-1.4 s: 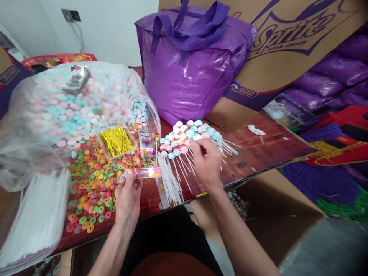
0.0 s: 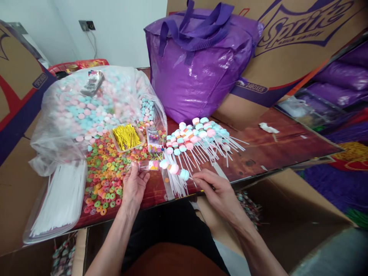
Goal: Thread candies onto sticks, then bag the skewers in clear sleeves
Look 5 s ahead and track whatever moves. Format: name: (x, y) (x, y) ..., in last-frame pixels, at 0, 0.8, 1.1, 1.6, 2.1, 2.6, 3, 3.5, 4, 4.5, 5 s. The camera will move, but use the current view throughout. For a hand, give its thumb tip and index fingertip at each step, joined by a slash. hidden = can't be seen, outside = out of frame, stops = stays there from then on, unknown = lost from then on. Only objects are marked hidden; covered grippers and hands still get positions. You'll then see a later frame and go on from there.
candy skewer with blue bottom marshmallow: (174, 170) (162, 177) (163, 178) (159, 179) (157, 178) (158, 178) (157, 178) (158, 180) stops
left hand: (137, 160)/(139, 164) (140, 163)/(147, 164) (149, 164)/(150, 166) (147, 164)/(151, 166) (151, 166)/(154, 166) (150, 167)/(155, 171) (154, 170)/(157, 172) (150, 169)/(157, 172) (145, 166)/(156, 172) (150, 169)/(159, 176) (148, 167)/(154, 169)
right hand: (196, 178)/(192, 183) (184, 185)/(178, 190) (181, 185)/(179, 192) (176, 189)/(172, 194) (169, 190)/(167, 195) (179, 185)/(173, 187) (177, 186)/(171, 188) (174, 190)/(169, 194) (176, 189)/(171, 190) (174, 191)/(168, 198) (174, 190)/(172, 198)

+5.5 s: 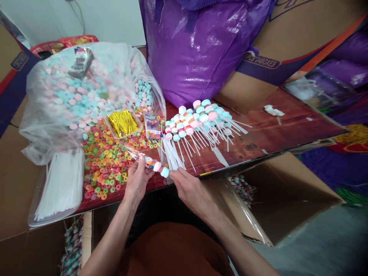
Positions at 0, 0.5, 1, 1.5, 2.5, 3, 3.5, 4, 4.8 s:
clear printed candy sleeve: (142, 158) (140, 157) (143, 154) (148, 154) (137, 158) (137, 158) (141, 159) (138, 159) (87, 158)
candy skewer with blue bottom marshmallow: (157, 167) (155, 168) (155, 167) (154, 165) (148, 166) (146, 165) (145, 162) (137, 158) (88, 160)
left hand: (143, 154)/(150, 158) (146, 155)/(149, 157) (151, 157)/(157, 161) (160, 161)/(163, 161) (138, 154)/(146, 158) (142, 155)/(150, 160) (149, 160)/(154, 164) (147, 162)/(153, 161) (98, 168)/(105, 170)
right hand: (175, 176)/(169, 181) (171, 178)/(166, 184) (170, 178)/(165, 184) (167, 178)/(160, 177) (164, 175)/(158, 181) (161, 173)/(155, 176) (160, 171)/(154, 173) (159, 177)/(161, 189) (124, 163)/(129, 173)

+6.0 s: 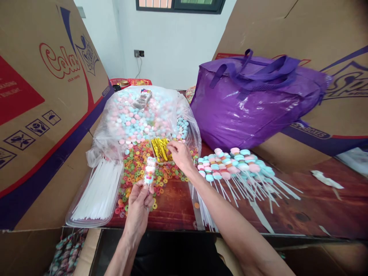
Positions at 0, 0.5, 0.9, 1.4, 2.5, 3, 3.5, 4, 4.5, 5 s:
clear printed candy sleeve: (150, 172) (167, 177) (174, 181) (183, 188) (203, 212) (236, 211) outside hidden hidden hidden
candy skewer with blue bottom marshmallow: (150, 173) (167, 179) (174, 182) (182, 189) (203, 212) (236, 213) outside hidden hidden hidden
gold twist tie: (168, 147) (160, 190) (167, 196) (177, 202) hidden hidden hidden hidden hidden hidden
clear printed candy sleeve: hidden hidden hidden hidden (195, 158) (195, 158) (192, 155) (222, 189) (196, 187) (200, 202)
left hand: (149, 185)/(146, 186) (166, 194)/(160, 193) (170, 194)/(163, 200) (180, 202)/(175, 201) (198, 208)/(196, 214) (250, 238)/(243, 240) (192, 165)/(194, 165) (214, 195)/(217, 192) (200, 194)/(195, 192) (195, 195)/(190, 199)
right hand: (170, 148)/(166, 151) (165, 190)/(168, 196) (173, 197)/(173, 202) (180, 201)/(177, 198) (217, 218)/(211, 224) (244, 245)/(235, 239) outside (221, 201)/(216, 195) (206, 200)/(203, 205) (208, 199)/(213, 218)

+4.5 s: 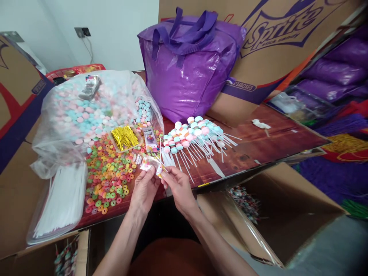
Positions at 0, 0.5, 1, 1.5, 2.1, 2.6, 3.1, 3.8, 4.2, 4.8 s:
clear printed candy sleeve: (148, 163) (153, 174) (150, 170) (141, 167) (139, 167) (138, 170) (137, 168) stops
candy skewer with pink bottom marshmallow: hidden hidden hidden hidden (169, 172) (159, 178) (155, 180) (153, 179) (151, 181) (150, 179)
left hand: (155, 168)/(155, 168) (150, 170)/(151, 175) (147, 168)/(144, 170) (135, 165)/(136, 167) (133, 165)/(134, 167) (134, 166)/(137, 169) (143, 168)/(145, 170) stops
right hand: (161, 171)/(162, 176) (164, 169)/(171, 183) (168, 163)/(172, 177) (194, 143)/(191, 144) (188, 182)/(181, 182) (177, 185)/(174, 190) (171, 187)/(168, 193) (170, 187)/(164, 188) (164, 189)/(162, 196) (163, 189)/(159, 193)

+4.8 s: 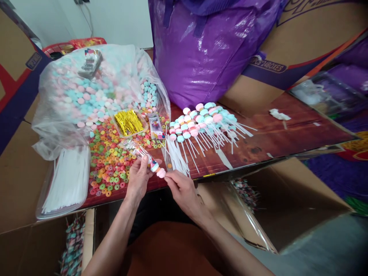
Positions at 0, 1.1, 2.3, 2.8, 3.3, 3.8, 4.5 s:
left hand: (147, 155)/(152, 159) (145, 154)/(152, 157) (150, 154)/(154, 158) (142, 152)/(145, 147) (143, 154)/(147, 154) (147, 155)/(152, 156) (146, 155)/(150, 154)
right hand: (167, 177)/(163, 181) (162, 176)/(163, 183) (174, 170)/(170, 173) (172, 171)/(168, 176) (171, 172)/(174, 182) (169, 172)/(169, 180) (166, 176)/(161, 181)

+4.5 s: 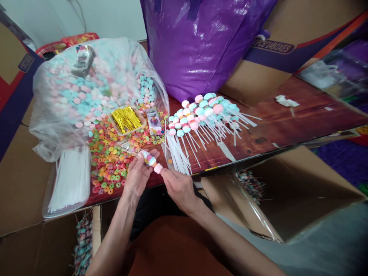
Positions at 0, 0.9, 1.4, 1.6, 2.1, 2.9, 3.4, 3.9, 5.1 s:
clear printed candy sleeve: (138, 153) (145, 151) (141, 150) (139, 150) (138, 151) (112, 151) (111, 147) stops
candy skewer with pink bottom marshmallow: (151, 161) (150, 156) (147, 154) (140, 151) (135, 149) (112, 152) (112, 148) stops
left hand: (144, 152)/(149, 151) (154, 160)/(161, 156) (148, 154)/(153, 152) (144, 152)/(147, 151) (148, 158)/(152, 156) (118, 161)/(121, 159) (116, 159)/(120, 162) (119, 158)/(119, 160) (117, 158)/(115, 159)
right hand: (165, 172)/(162, 178) (163, 170)/(156, 171) (161, 166)/(156, 170) (163, 172)/(161, 180) (154, 171)/(156, 180) (130, 125)/(130, 125) (136, 117)/(131, 117) (132, 115)/(131, 115) (132, 120)/(130, 121)

